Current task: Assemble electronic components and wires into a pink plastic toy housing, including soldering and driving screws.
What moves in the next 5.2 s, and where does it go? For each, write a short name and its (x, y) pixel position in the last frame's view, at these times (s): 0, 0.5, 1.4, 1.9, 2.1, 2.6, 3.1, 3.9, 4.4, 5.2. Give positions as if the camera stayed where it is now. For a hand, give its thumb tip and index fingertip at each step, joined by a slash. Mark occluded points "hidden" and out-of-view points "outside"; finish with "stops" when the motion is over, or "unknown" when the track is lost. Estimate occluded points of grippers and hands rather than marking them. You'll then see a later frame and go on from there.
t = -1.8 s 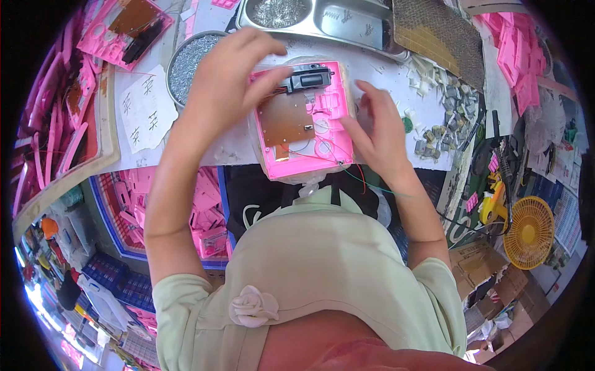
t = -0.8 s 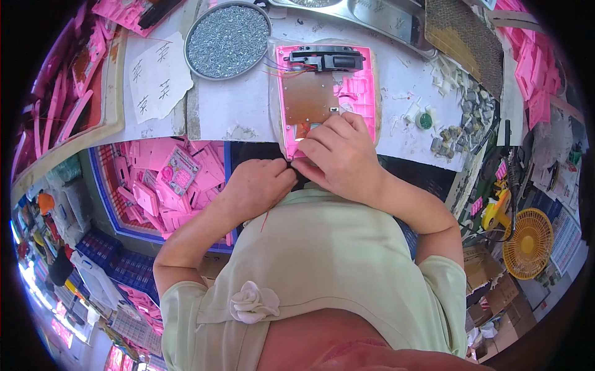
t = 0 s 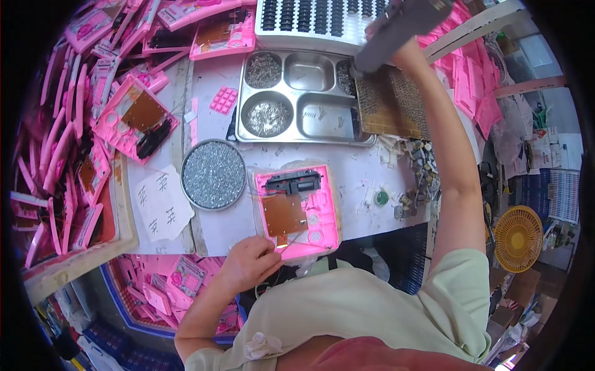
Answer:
white plastic plunger piece: hidden hidden hidden hidden (394, 155) (399, 190) (328, 241) (374, 213) (368, 211) (322, 219)
red and green wires: (281, 257) (281, 255) (282, 259) (294, 267) stops
left hand: (279, 264)/(276, 258) (280, 264)/(276, 260) (278, 261)/(276, 255) (278, 246)/(277, 238) (298, 130)/(295, 127) (313, 143)/(310, 132) (288, 227)/(282, 220) (306, 219)/(305, 217) (304, 219)/(305, 214) (294, 213)/(292, 205)
right hand: (366, 36)/(370, 33) (342, 27)/(342, 25) (325, 241)/(318, 235) (385, 164)/(384, 153) (391, 160)/(394, 149) (387, 200)/(390, 187) (330, 246)/(331, 237) (373, 218)/(368, 205) (368, 217)/(366, 200) (326, 226)/(326, 210)

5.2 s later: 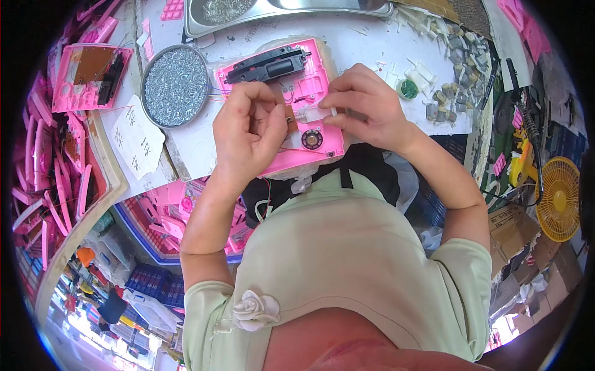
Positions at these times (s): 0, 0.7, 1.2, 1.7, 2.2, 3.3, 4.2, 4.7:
small silver motor: hidden hidden hidden hidden hidden (466, 99) (459, 109) (448, 108)
left hand: (278, 109)/(273, 98) (288, 140)/(297, 129) (282, 140)/(292, 129) (294, 134)/(304, 123) (388, 64)/(383, 50) outside outside outside
right hand: (329, 124)/(324, 103) (439, 63)/(440, 55) (441, 48)/(442, 29) (422, 53)/(421, 43) (408, 60)/(402, 46) (474, 117)/(468, 113) (458, 127)/(463, 103) (440, 124)/(441, 86)

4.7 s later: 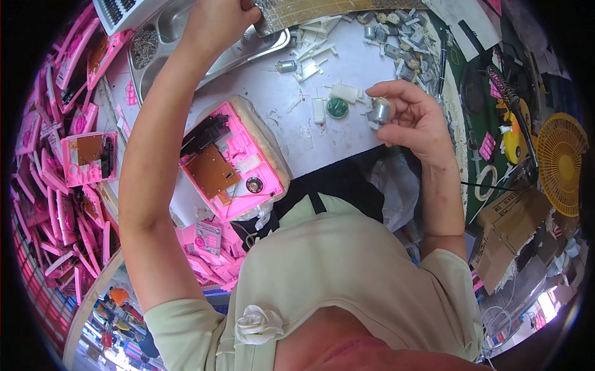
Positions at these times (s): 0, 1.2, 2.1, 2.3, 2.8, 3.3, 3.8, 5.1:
small silver motor: (380, 112) (362, 103) (354, 104) (352, 104) (369, 94) (370, 96) (373, 96) (358, 101)
left hand: (250, 11)/(240, 13) (253, 11)/(247, 10) (248, 93)/(259, 84) (245, 123)/(254, 107) (318, 165)/(325, 146) (264, 11)/(248, 14) (258, 11)/(248, 11) (250, 11)/(244, 14)
right hand: (375, 133)/(365, 91) (366, 117)/(352, 90) (361, 118)/(345, 91) (357, 120)/(343, 91) (373, 112)/(364, 83) (373, 112)/(363, 82) (376, 111)/(366, 82) (362, 116)/(349, 87)

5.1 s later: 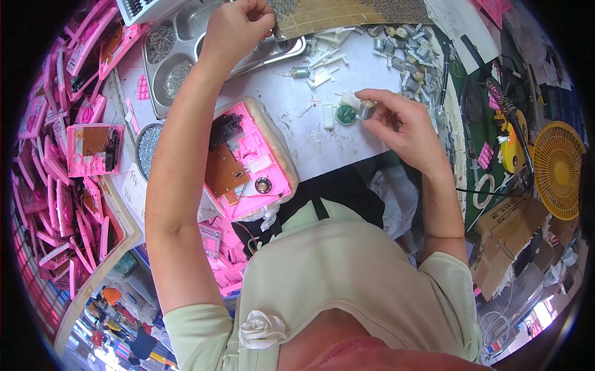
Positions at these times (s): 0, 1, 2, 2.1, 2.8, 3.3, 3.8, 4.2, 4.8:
small silver motor: (366, 109) (374, 110) (368, 112) (371, 114) (385, 106) (374, 119) (371, 112) (371, 107) (370, 106)
left hand: (269, 16)/(263, 19) (269, 15)/(265, 19) (248, 106)/(260, 103) (251, 105)/(263, 103) (295, 174)/(297, 165) (255, 28)/(249, 26) (259, 16)/(255, 13) stops
right hand: (370, 124)/(359, 96) (380, 124)/(369, 96) (372, 128)/(363, 99) (373, 128)/(364, 99) (381, 123)/(377, 94) (376, 134)/(369, 105) (375, 126)/(365, 95) (376, 123)/(365, 91) (373, 122)/(364, 89)

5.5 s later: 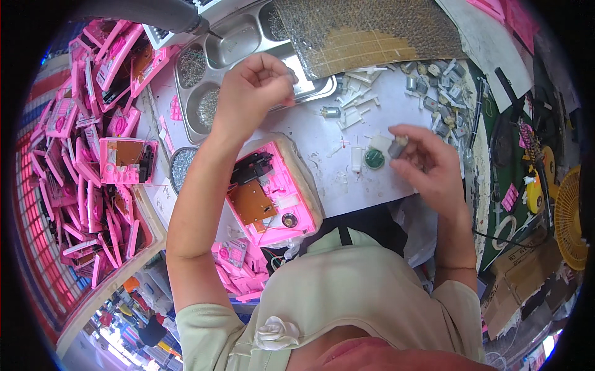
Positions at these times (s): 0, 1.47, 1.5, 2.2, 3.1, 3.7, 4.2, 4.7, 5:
small silver motor: (398, 147) (334, 54) (333, 54) (394, 147) (330, 203) (331, 185) (357, 185) (388, 172) (369, 170)
left hand: (289, 80)/(288, 79) (299, 123)/(308, 111) (296, 124)/(305, 111) (268, 210)/(268, 202) (301, 220)/(295, 205) (259, 202)/(253, 195) (342, 26)/(336, 23) (348, 27)/(342, 26) (323, 170)/(327, 169)
right hand: (394, 164)/(392, 130) (338, 66)/(330, 39) (337, 64)/(327, 39) (400, 161)/(390, 138) (331, 218)/(317, 183) (331, 203)/(319, 167) (358, 208)/(345, 168) (388, 196)/(377, 155) (365, 195)/(362, 148)

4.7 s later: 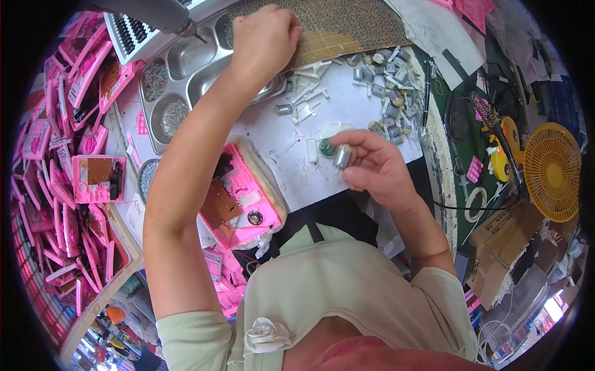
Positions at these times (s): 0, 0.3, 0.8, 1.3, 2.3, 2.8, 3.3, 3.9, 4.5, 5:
small silver motor: (342, 157) (322, 156) (277, 187) (283, 187) (253, 214) (252, 218) (258, 171) (252, 172) hidden hidden
orange and blue wires: (188, 196) (188, 196) (188, 196) (188, 196) (188, 196) (188, 196) (205, 190) (209, 197) stops
thin metal pin: hidden (288, 149) (270, 192) (271, 191) (239, 213) hidden hidden hidden hidden hidden
left hand: (296, 30)/(290, 30) (278, 161)/(282, 160) (256, 192)/(265, 187) (259, 190)/(267, 186) (243, 215)/(227, 209) (244, 219)/(233, 218) (214, 202)/(203, 195) (214, 207)/(208, 204) (218, 210)/(211, 211) (219, 209)/(213, 210)
right hand: (345, 179)/(330, 142) (322, 180)/(312, 135) (283, 206)/(266, 169) (287, 207)/(270, 170) (259, 219)/(240, 210) (262, 221)/(238, 216) (268, 179)/(251, 165) (262, 175)/(253, 164) (229, 187)/(217, 187) (221, 187)/(210, 186)

